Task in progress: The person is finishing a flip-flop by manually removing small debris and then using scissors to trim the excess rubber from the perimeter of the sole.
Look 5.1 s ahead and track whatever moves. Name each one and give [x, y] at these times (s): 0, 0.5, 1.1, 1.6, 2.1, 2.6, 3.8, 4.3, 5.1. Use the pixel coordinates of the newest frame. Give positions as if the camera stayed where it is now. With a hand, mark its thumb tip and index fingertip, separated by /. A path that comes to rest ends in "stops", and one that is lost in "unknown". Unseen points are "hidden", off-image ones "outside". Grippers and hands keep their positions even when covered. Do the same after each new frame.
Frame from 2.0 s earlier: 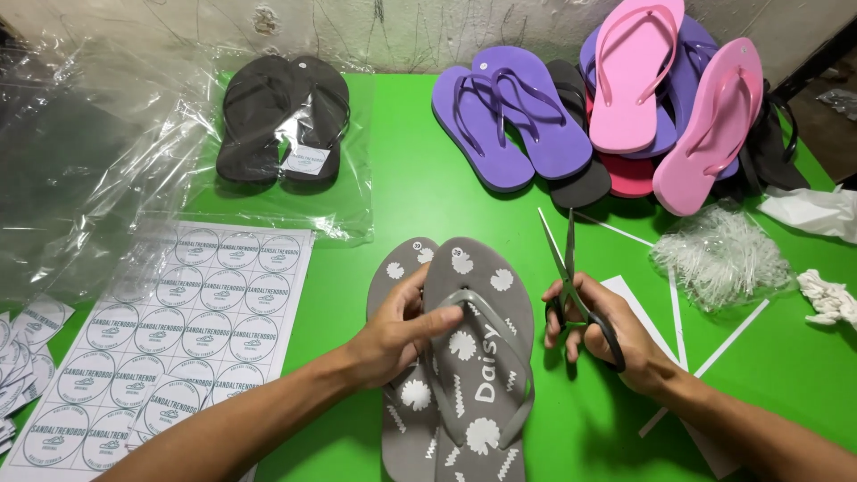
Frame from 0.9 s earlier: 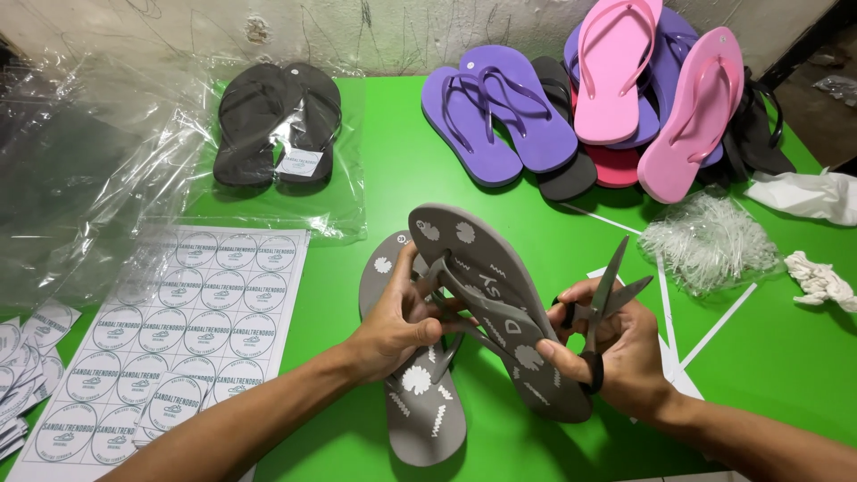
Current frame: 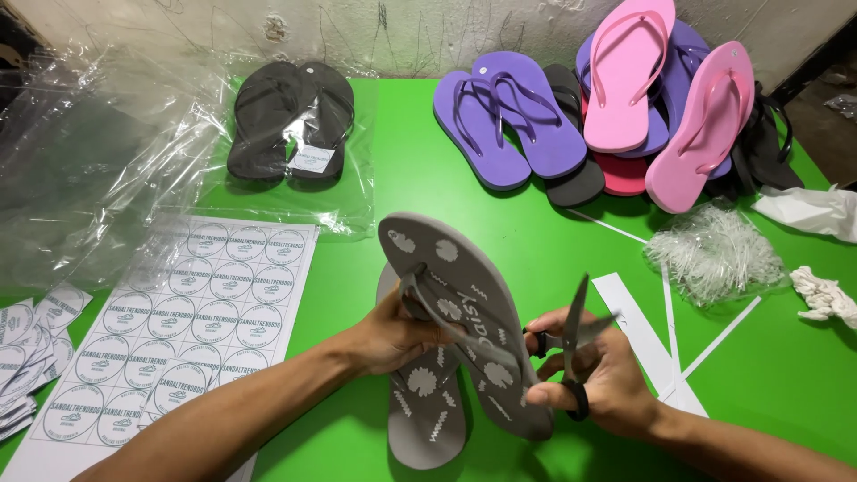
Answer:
grey daisy-print flip-flop: [467, 321] [447, 316] [447, 282] [440, 268] [420, 287] [414, 304] [419, 303] [424, 301] [427, 304]
black-handled scissors: [569, 348] [540, 343] [562, 340] [569, 338] [547, 349] [531, 352] stops
left hand: [452, 336]/[462, 317] [449, 318]/[451, 309] [433, 289]/[445, 262] [466, 320]/[478, 292] [442, 311]/[450, 308] [442, 321]/[430, 296] [449, 320]/[436, 305] [448, 327]/[450, 313] [448, 332]/[454, 318]
right hand: [531, 397]/[532, 330] [527, 398]/[534, 351] [535, 386]/[537, 346] [529, 373]/[541, 327] [527, 398]/[547, 348] [514, 384]/[545, 356] [515, 388]/[560, 367] stops

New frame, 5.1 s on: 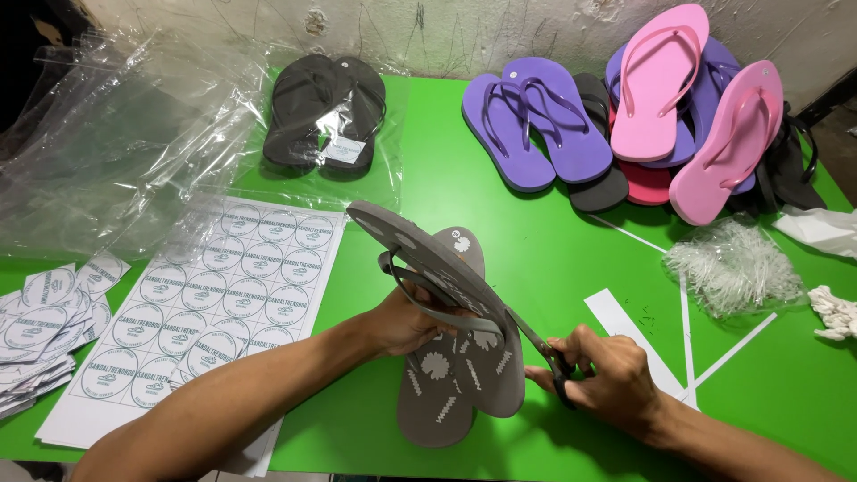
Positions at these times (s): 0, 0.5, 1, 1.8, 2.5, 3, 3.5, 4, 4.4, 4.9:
grey daisy-print flip-flop: [450, 295] [453, 295] [454, 297] [459, 298] [461, 296] [462, 298] [462, 295] [467, 299] [466, 300] [472, 295]
left hand: [469, 323]/[475, 309] [463, 329]/[465, 322] [465, 333]/[468, 322] [472, 327]/[479, 316] [475, 326]/[481, 315] [476, 329]/[486, 317] [477, 328]/[484, 316] [479, 331]/[490, 320] [480, 332]/[490, 318] [475, 301]/[490, 294]
right hand: [529, 376]/[573, 366] [527, 388]/[566, 365] [528, 379]/[567, 366] [526, 374]/[565, 366] [528, 375]/[568, 366] [527, 365]/[563, 358] [528, 385]/[570, 361] [529, 370]/[564, 362] [529, 363]/[560, 355] [527, 366]/[564, 361]

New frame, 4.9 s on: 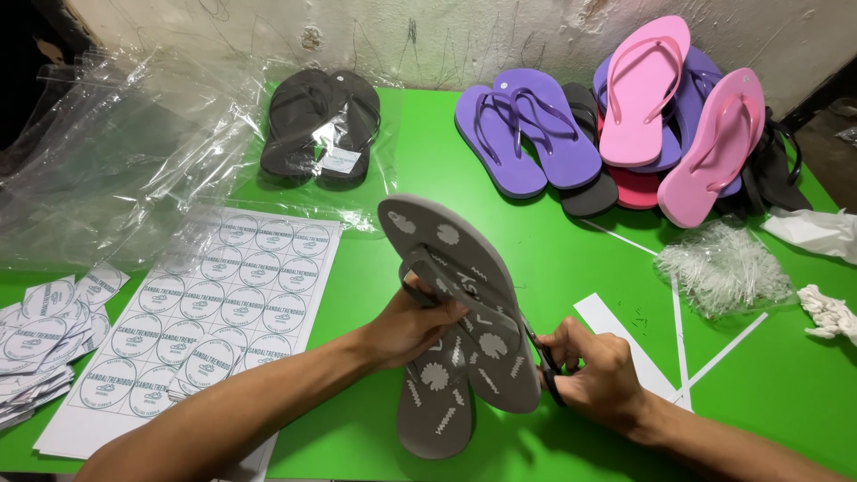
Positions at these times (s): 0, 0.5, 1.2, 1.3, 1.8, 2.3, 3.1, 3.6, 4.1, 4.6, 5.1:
grey daisy-print flip-flop: [465, 299] [464, 312] [465, 321] [466, 319] [466, 311] [474, 322] [477, 324] [483, 320] [488, 335] [496, 342] [498, 350]
left hand: [468, 305]/[483, 297] [462, 310]/[466, 307] [465, 321]/[474, 306] [466, 322]/[475, 305] [454, 312]/[462, 292] [466, 323]/[473, 306] [466, 324]/[469, 309] [424, 262]/[468, 280] [440, 281]/[447, 258] [441, 286]/[449, 255] [453, 295]/[449, 267]
right hand: [521, 369]/[558, 363] [518, 383]/[555, 371] [526, 369]/[557, 371] [525, 367]/[564, 370] [524, 379]/[560, 363] [544, 360]/[561, 361] [538, 372]/[571, 368] [536, 376]/[570, 360] [542, 371]/[576, 370] [561, 370]/[579, 373] [563, 371]/[589, 373]

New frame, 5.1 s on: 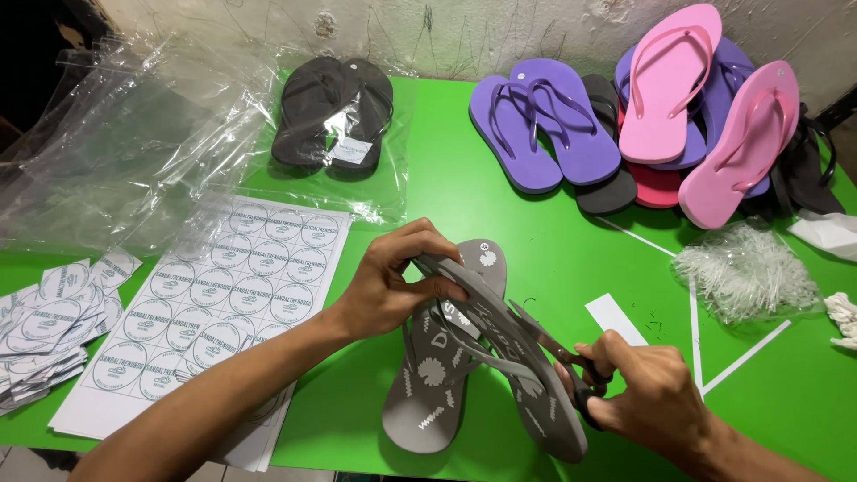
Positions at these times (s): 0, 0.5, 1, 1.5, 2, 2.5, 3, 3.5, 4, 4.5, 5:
grey daisy-print flip-flop: [509, 351] [513, 357] [517, 357] [518, 364] [525, 367] [527, 369] [530, 362] [528, 360] [524, 361] [524, 367] [525, 369]
black-handled scissors: [561, 353] [567, 356] [580, 361] [585, 367] [589, 365] [598, 373] [601, 371] [601, 369] [598, 368] [603, 369] [602, 374]
left hand: [465, 293]/[461, 264] [467, 302]/[463, 271] [469, 306]/[462, 278] [475, 313]/[467, 284] [482, 317]/[476, 291] [485, 324]/[480, 296] [486, 329]/[486, 299] [488, 334]/[485, 303] [488, 334]/[485, 307] [490, 340]/[486, 310] [489, 341]/[488, 314]
right hand: [575, 373]/[602, 377] [589, 372]/[608, 369] [582, 395]/[623, 384] [589, 384]/[632, 393] [607, 382]/[628, 376] [609, 388]/[639, 389] [640, 390]/[646, 386] [619, 396]/[647, 385] [625, 385]/[639, 372] [627, 383]/[643, 376] [624, 393]/[643, 380]

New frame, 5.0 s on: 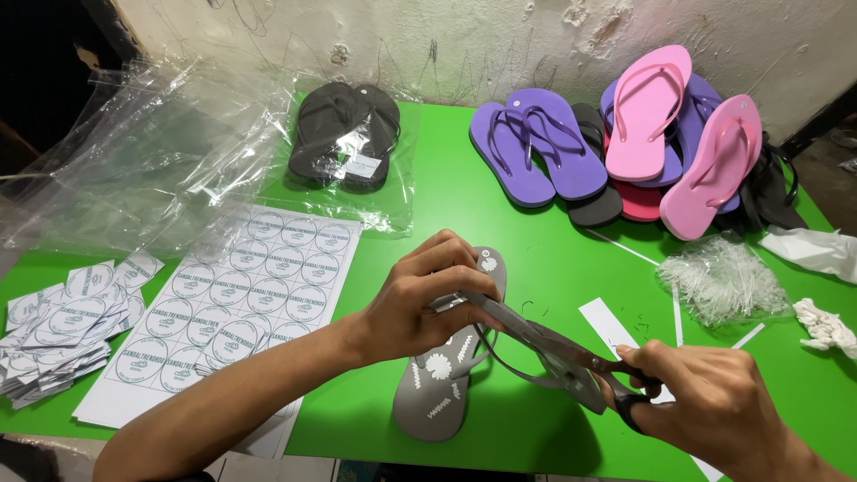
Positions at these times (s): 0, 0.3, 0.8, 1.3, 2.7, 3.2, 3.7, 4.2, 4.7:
right hand: [615, 379]/[631, 366] [626, 373]/[632, 365] [609, 386]/[633, 368] [602, 385]/[639, 370] [598, 390]/[635, 371] [605, 384]/[631, 366] [590, 403]/[633, 375] [583, 388]/[625, 369] [586, 408]/[633, 373]

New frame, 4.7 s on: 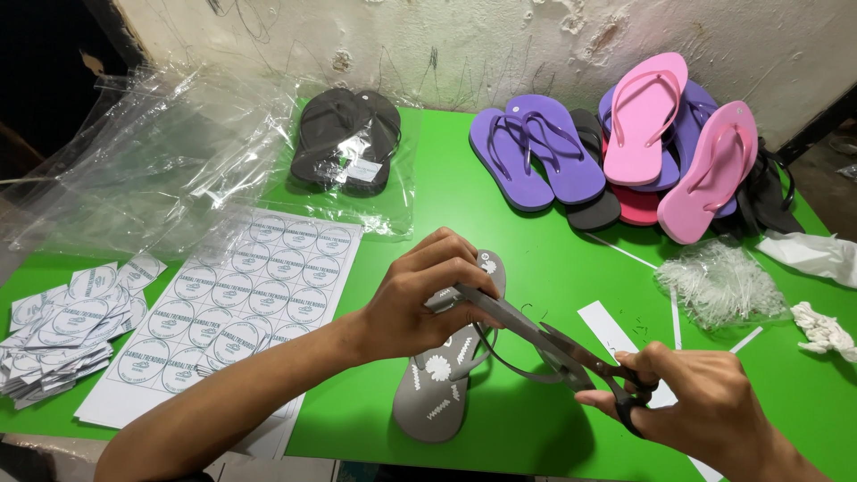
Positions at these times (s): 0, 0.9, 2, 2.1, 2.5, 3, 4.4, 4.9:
grey daisy-print flip-flop: [520, 328] [518, 366] [521, 371] [521, 371] [524, 372] [524, 373] [527, 362] [534, 364]
black-handled scissors: [599, 367] [571, 385] [577, 391] [578, 391] [582, 394] [588, 393] [596, 380] [606, 398]
right hand: [584, 410]/[631, 375] [565, 408]/[597, 412] [581, 404]/[614, 425] [583, 406]/[615, 422] [583, 409]/[620, 426] [586, 407]/[632, 427] [590, 408]/[629, 406] [613, 422]/[642, 410]

